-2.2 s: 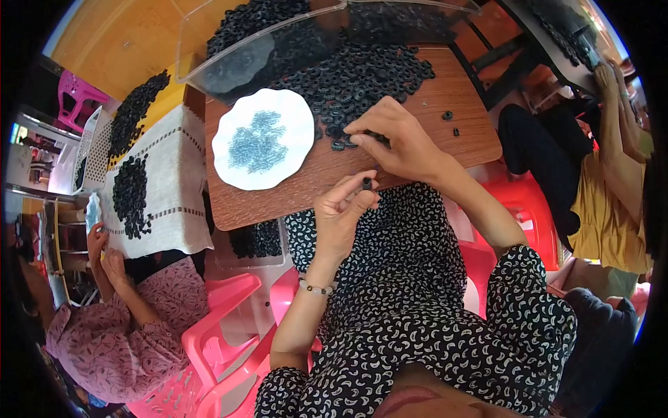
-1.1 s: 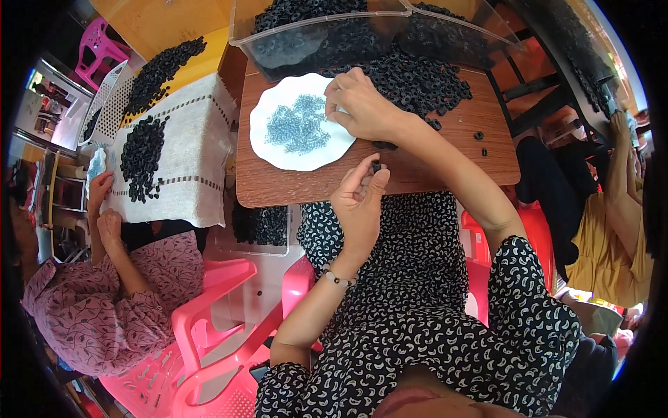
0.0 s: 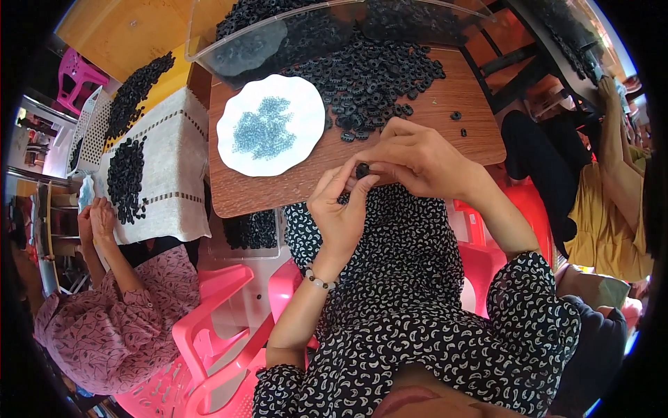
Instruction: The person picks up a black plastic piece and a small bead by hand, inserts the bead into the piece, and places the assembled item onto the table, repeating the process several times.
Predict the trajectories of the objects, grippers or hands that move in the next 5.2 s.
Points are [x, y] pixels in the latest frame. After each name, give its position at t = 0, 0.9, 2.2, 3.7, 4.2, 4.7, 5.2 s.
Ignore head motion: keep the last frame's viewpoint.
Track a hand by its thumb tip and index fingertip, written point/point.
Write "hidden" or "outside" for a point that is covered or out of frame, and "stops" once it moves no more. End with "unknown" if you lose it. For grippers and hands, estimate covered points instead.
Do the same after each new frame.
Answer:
black plastic ring piece: [362, 170] [367, 171] [370, 173] [382, 184] [386, 190] [392, 187] [398, 193]
black plastic ring piece: hidden hidden [392, 154] [389, 180] [393, 187] [397, 185] [403, 191]
left hand: [372, 177]/[357, 154] [377, 178]/[365, 159] [379, 182]/[370, 160] [385, 188]/[384, 171] [378, 194]/[386, 175] [391, 193]/[393, 175] [396, 199]/[398, 180]
right hand: [380, 174]/[366, 160] [418, 150]/[420, 144] [398, 154]/[393, 151] [397, 180]/[398, 176] [402, 188]/[408, 188] [403, 183]/[399, 174] [411, 185]/[379, 191]

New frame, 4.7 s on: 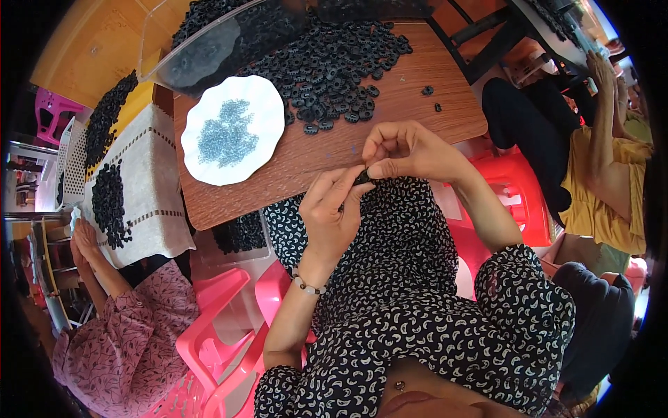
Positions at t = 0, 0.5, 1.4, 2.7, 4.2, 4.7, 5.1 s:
black plastic ring piece: [366, 175] [372, 181] [354, 167] hidden hidden hidden hidden
black plastic ring piece: hidden hidden hidden hidden [335, 149] [337, 162] [305, 157]
left hand: [362, 184]/[360, 165] [367, 190]/[366, 170] [361, 186]/[347, 164] [351, 173]/[347, 165] [332, 166]/[329, 154] [339, 172]/[331, 150] [305, 163]/[302, 144]
right hand: [372, 172]/[368, 162] [379, 174]/[347, 184] [375, 147]/[353, 175] outside [344, 151]/[338, 143] [345, 164]/[335, 160] [292, 119]/[290, 113]

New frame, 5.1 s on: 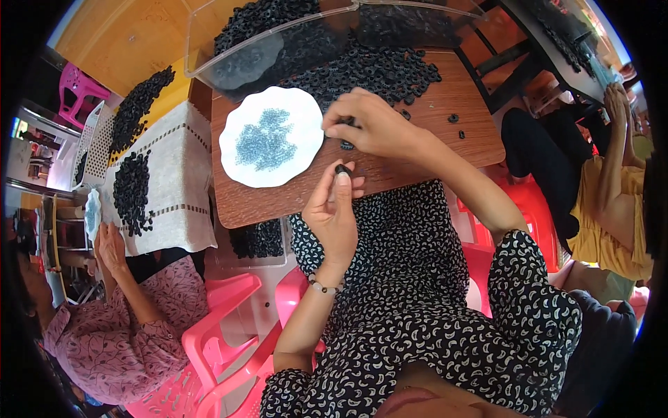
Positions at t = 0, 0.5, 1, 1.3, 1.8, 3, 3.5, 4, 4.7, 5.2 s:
black plastic ring piece: [342, 170] [340, 166] [340, 164] [331, 167] [353, 175] [381, 189] [383, 188] [383, 189] [384, 190] [379, 186]
small bluish bead: hidden hidden hidden [312, 135] [354, 168] hidden hidden hidden hidden hidden
left hand: [343, 175]/[340, 158] [341, 173]/[336, 156] [340, 172]/[336, 155] [332, 173]/[326, 155] [358, 183]/[345, 164] [379, 193]/[379, 175] [385, 195]/[383, 171] [387, 197]/[385, 177] [384, 197]/[382, 179] [386, 194]/[379, 174]
right hand: [333, 134]/[331, 128] [304, 127]/[298, 123] [297, 125]/[294, 121] [309, 131]/[304, 133] [357, 162]/[352, 166] [391, 179]/[369, 181] [393, 180]/[373, 178] [393, 178]/[375, 181] [392, 175]/[373, 181] [395, 148]/[391, 145]

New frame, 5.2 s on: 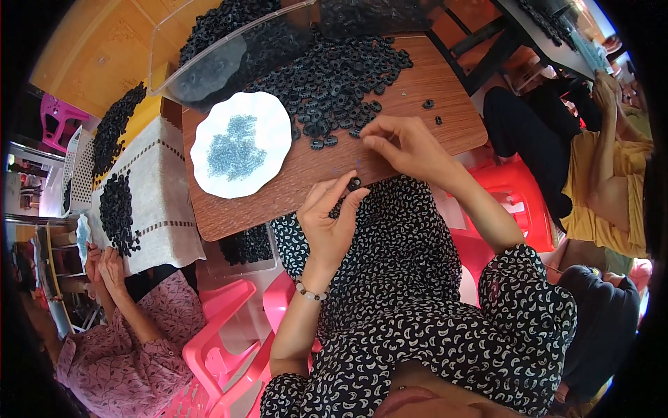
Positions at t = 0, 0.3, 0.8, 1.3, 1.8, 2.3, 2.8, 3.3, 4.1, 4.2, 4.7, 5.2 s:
black plastic ring piece: hidden hidden hidden hidden [345, 134] [366, 156] [360, 176] [369, 173] [363, 181] [363, 182] [363, 186] [367, 188]
right hand: [367, 142]/[364, 139] [355, 104]/[349, 93] [336, 106]/[331, 99] [340, 126]/[336, 117] [352, 135]/[352, 132] [372, 155]/[359, 153] [368, 173]/[361, 169] [377, 169]/[368, 166] [371, 179]/[369, 178] [370, 181]/[370, 179] [369, 184]/[374, 183] [376, 189]/[375, 183]

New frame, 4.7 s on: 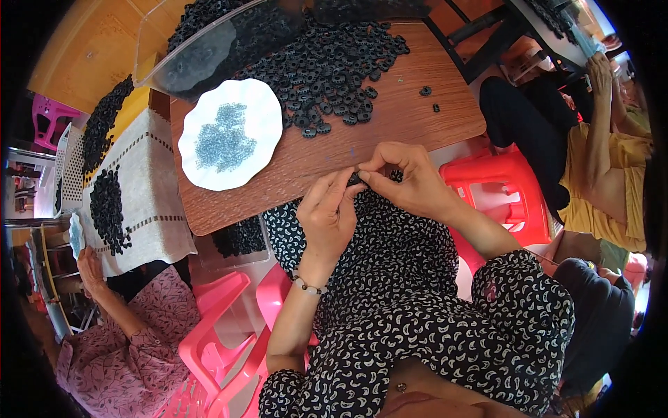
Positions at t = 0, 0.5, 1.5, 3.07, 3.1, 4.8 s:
left hand: [350, 185]/[351, 167] [354, 185]/[355, 167] [354, 181]/[355, 164] [355, 184]/[354, 165] [356, 184]/[354, 165] [328, 171]/[348, 188]
right hand: [364, 174]/[369, 173] [372, 178]/[370, 172] [371, 178]/[376, 173] [367, 180]/[364, 173] [368, 181]/[363, 173] [356, 183]/[366, 189]

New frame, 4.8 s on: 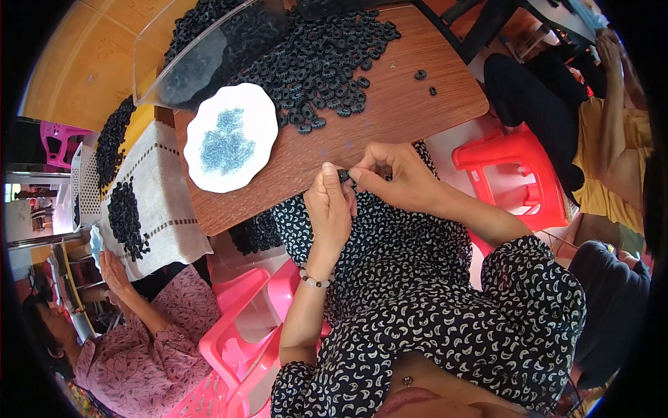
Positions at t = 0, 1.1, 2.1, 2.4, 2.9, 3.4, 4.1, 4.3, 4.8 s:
black plastic ring piece: [342, 176] [353, 183] [349, 171] [355, 170] [352, 168] [349, 169] [353, 172] [353, 172] [358, 176]
black plastic ring piece: [347, 175] [356, 182] [351, 167] [354, 165] [354, 162] [353, 165] [357, 168] stops
left hand: [325, 165]/[349, 180] [342, 170]/[353, 186] [332, 169]/[347, 165] [343, 168]/[348, 163] [359, 176]/[348, 157] [350, 170]/[346, 154] [356, 178]/[353, 157] [355, 177]/[352, 157] [355, 179]/[355, 163]
right hand: [354, 175]/[365, 180] [363, 186]/[373, 188] [359, 163]/[359, 166] [359, 163]/[356, 162] [359, 156]/[356, 156] [359, 160]/[358, 162] [365, 165]/[368, 168] [366, 168]/[368, 170] [367, 173]/[373, 175]

